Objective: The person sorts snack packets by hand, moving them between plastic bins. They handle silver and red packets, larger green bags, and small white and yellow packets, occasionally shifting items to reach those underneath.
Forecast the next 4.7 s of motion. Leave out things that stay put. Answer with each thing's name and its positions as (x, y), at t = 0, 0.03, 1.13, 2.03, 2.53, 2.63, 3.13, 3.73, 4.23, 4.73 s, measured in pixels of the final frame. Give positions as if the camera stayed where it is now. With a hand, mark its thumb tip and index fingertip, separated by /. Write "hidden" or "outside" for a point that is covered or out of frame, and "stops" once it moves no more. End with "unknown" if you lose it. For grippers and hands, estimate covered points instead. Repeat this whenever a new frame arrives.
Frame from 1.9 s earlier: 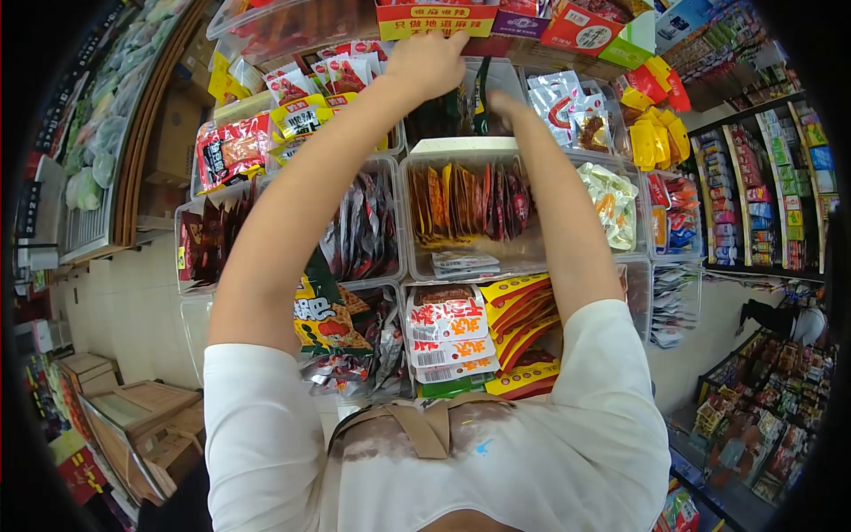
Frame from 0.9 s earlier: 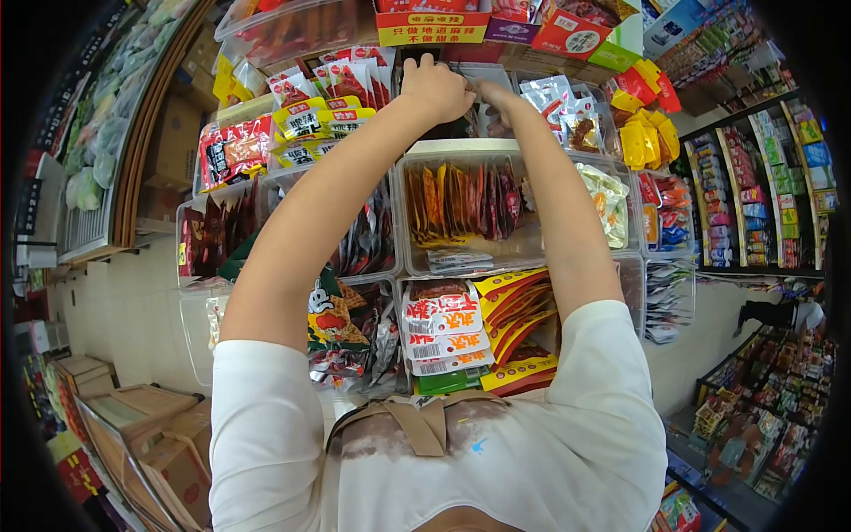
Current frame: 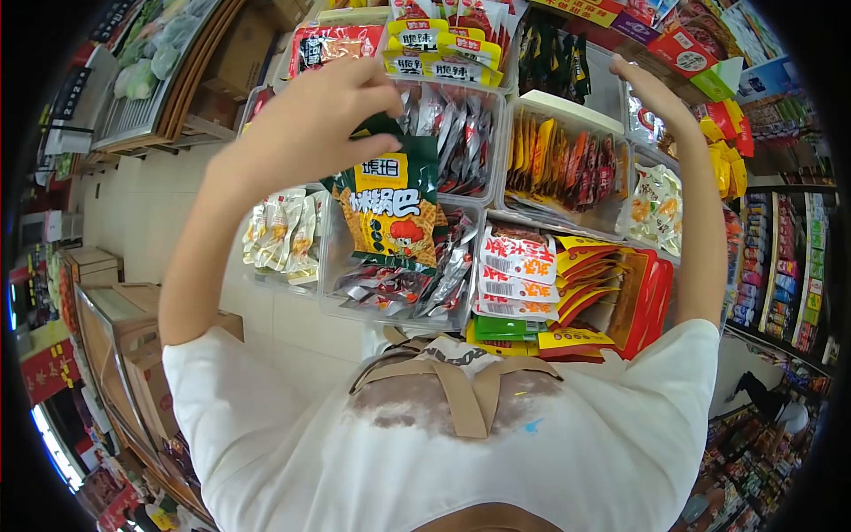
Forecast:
green and yellow snack bag: (387, 199) (389, 200) (618, 48) hidden hidden hidden hidden hidden hidden hidden
green and yellow snack bag: (361, 125) (361, 125) (361, 125) (361, 125) (382, 120) (469, 56) (626, 57) (607, 94) (597, 75) (592, 67)
left hand: (376, 146)/(384, 117) (375, 152)/(381, 123) (625, 36)/(602, 24) (513, 9)/outside (370, 83)/(384, 66) outside (633, 28)/(616, 29) (622, 62)/(600, 46) (565, 36)/(569, 27) (308, 185)/(323, 160)
right hand: (615, 55)/(609, 60) (618, 59)/(612, 65) (628, 63)/(614, 69) (601, 53)/(599, 64) (636, 56)/(602, 71) (643, 57)/(607, 67) (647, 62)/(640, 61) (601, 52)/(582, 56) (595, 46)/(571, 54) (600, 33)/(592, 59)

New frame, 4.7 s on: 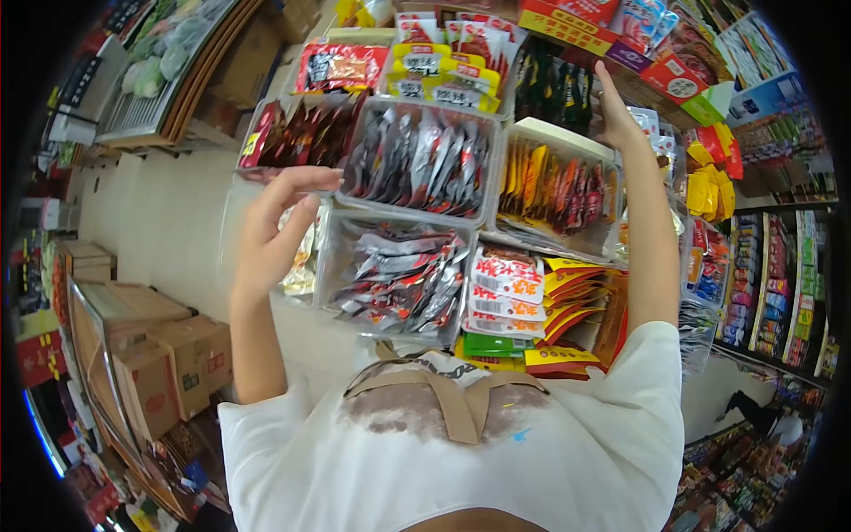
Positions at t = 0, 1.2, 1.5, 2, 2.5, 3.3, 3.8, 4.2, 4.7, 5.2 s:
bunch of white and yellow packets: (269, 236) (269, 236) (269, 236) (274, 232) (239, 224) (160, 172) (165, 168) (171, 148) (172, 162) (180, 176)
bunch of white and yellow packets: hidden (289, 241) (289, 241) (289, 241) (289, 241) (257, 236) (259, 235) (254, 230) (249, 212) (385, 233)
left hand: (314, 198)/(330, 176) (274, 285)/(279, 270) (246, 250)/(232, 217) (285, 259)/(249, 202) (245, 253)/(220, 193) (167, 185)/(167, 141) (165, 178)/(175, 140) (167, 160)/(183, 116) (163, 170)/(178, 132) (170, 194)/(189, 143)
right hand: (594, 63)/(586, 87) (512, 237)/(494, 203) (282, 297)/(284, 261) (261, 276)/(277, 227) (262, 275)/(277, 229) (266, 272)/(266, 213) (282, 268)/(268, 210) (275, 260)/(265, 208) (266, 245)/(287, 182) (411, 283)/(464, 240)

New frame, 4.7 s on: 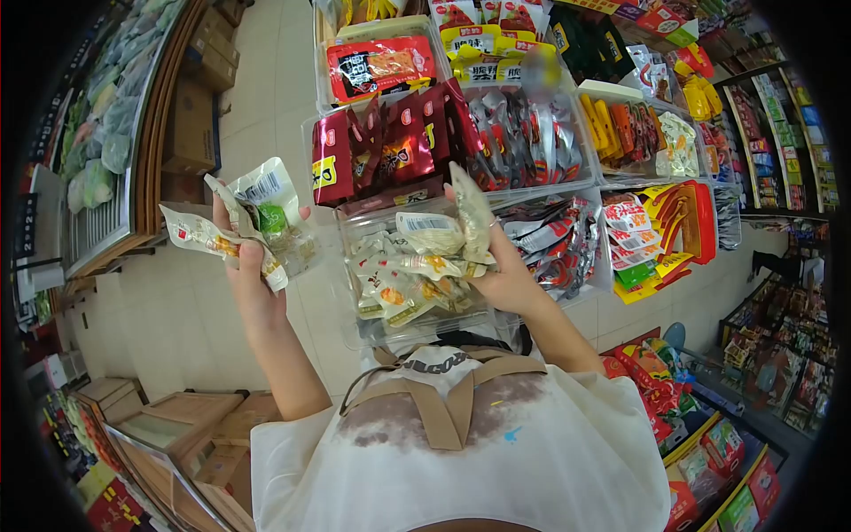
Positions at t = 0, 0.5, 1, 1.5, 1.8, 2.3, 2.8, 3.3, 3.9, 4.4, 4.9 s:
bunch of white and yellow packets: (249, 223) (301, 233) (560, 229) (527, 218) stops
bunch of white and yellow packets: (441, 239) (647, 204) (616, 239) (551, 275) stops
pair of white and green packets: hidden hidden hidden hidden hidden (386, 259) (399, 263) (504, 241) (562, 191) (566, 185) (566, 185)
left hand: (252, 237)/(225, 185) (312, 261)/(271, 187) (556, 269)/(538, 199) (493, 267)/(496, 214) (418, 309)/(415, 259) (397, 301)/(424, 246) (383, 264)/(386, 260) (453, 255)/(475, 226) (410, 295)/(380, 236) (416, 312)/(396, 241) (384, 293)/(395, 244)
right hand: (449, 272)/(453, 192) (623, 243)/(638, 197) (585, 263)/(621, 228) (583, 256)/(621, 214) (608, 264)/(634, 222) (479, 290)/(461, 268) (509, 276)/(500, 245) (519, 267)/(525, 230) (575, 212)/(603, 176) (584, 230)/(585, 197) (511, 295)/(490, 272)

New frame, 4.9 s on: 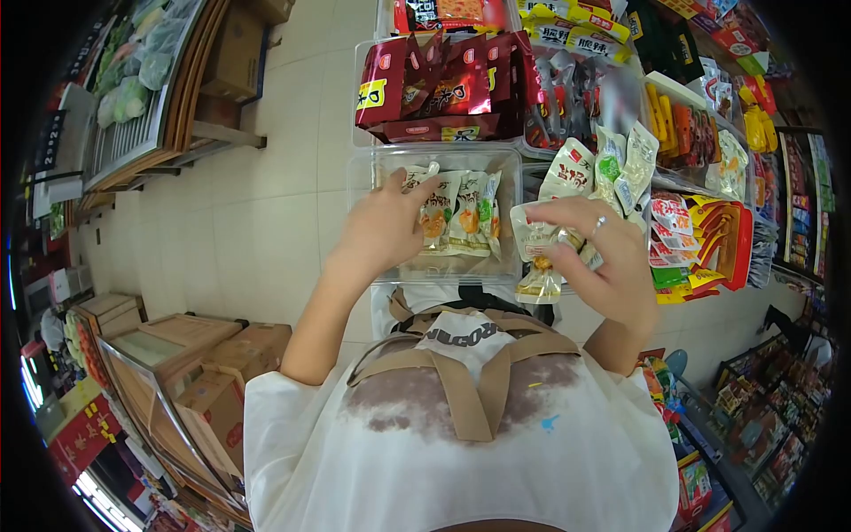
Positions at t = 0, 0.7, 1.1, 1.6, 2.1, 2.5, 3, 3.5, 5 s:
small bunch of white and orange packets: (410, 199) (422, 200) (469, 61) (467, 81) (441, 88) stops
bunch of white, gold and orange packets: hidden hidden (425, 208) (425, 208) (425, 208) (422, 203) (433, 201) (425, 205) (442, 219)
left hand: (410, 230)/(432, 180) (378, 234)/(397, 215) (424, 93)/(453, 80) (442, 105)/(456, 104) (342, 164)/(358, 156) (392, 205)/(401, 177) (373, 188)/(372, 157) (380, 191)/(375, 161) (432, 212)/(480, 220)
right hand: (556, 248)/(540, 216) (560, 233)/(554, 204) (575, 232)/(563, 202) (560, 226)/(548, 196) (426, 243)/(440, 188) (409, 242)/(432, 176) (406, 222)/(441, 171) (422, 222)/(426, 179) (608, 86)/(606, 49)

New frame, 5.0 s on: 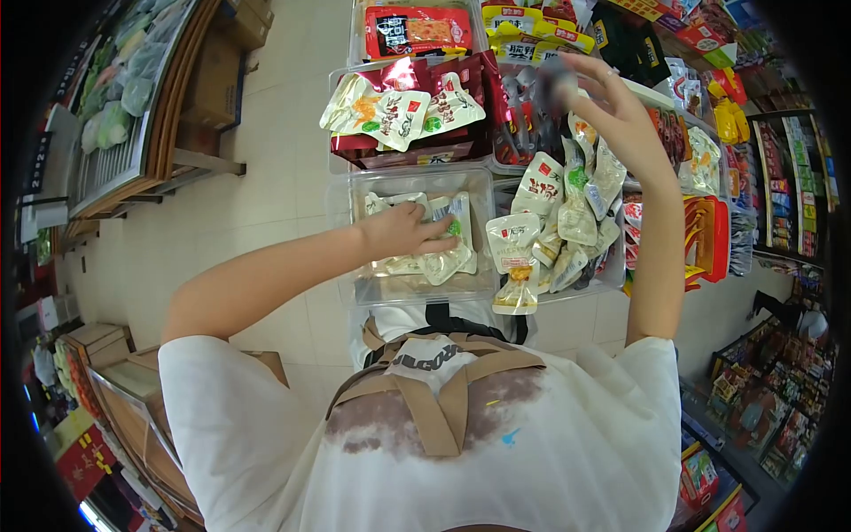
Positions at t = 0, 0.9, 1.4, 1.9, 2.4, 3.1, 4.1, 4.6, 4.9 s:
bunch of white, gold and orange packets: (419, 239) (251, 138) (251, 154) (250, 157) (199, 152) (585, 103) (541, 121) stops
pair of white and yellow packets: hidden (401, 242) (404, 246) (403, 252) (508, 184) (612, 129) stops
small white, orange and green packet: (348, 104) (348, 104) (348, 104) (348, 104) (348, 104) (348, 104) hidden hidden (365, 123)
left hand: (409, 234)/(456, 238) (327, 191)/(285, 106) (302, 185)/(267, 109) (287, 179)/(257, 117) (216, 170)/(194, 102) (565, 92)/(611, 75) (425, 64)/(451, 26) (350, 120)/(393, 90) (353, 129)/(388, 91)
right hand: (570, 99)/(569, 63) (424, 238)/(391, 236) (412, 234)/(380, 243) (424, 237)/(394, 237) (550, 150)/(525, 122) (621, 124)/(605, 88) (638, 184)/(628, 152) (607, 194)/(584, 180) (620, 198)/(600, 189)

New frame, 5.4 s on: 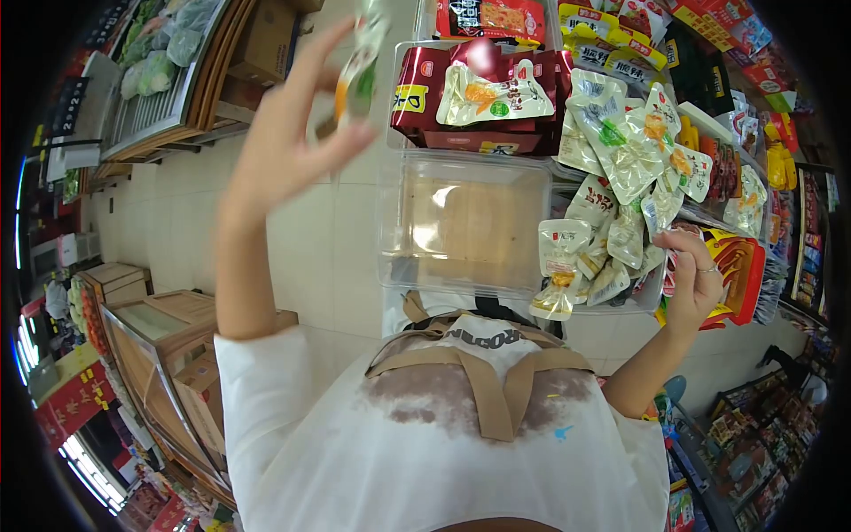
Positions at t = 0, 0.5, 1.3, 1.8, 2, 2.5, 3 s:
small white, orange and green packet: (359, 73) (446, 213) (432, 213) (405, 222) stops
small white and gold packet: (560, 267) (560, 267) (558, 269) (558, 282) (576, 288) (479, 234) (483, 246)
left hand: (387, 137)/(367, 34) (467, 229)/(433, 181) (435, 242)/(444, 225) (387, 216)/(399, 200) (393, 213)/(403, 201) (445, 255)/(459, 241) (463, 263)/(473, 249)
right hand: (678, 248)/(664, 236) (630, 232)/(617, 222) (577, 263)/(576, 224) (572, 268)/(580, 251) (588, 269)/(594, 254) (475, 206)/(463, 184) (468, 211)/(455, 194)

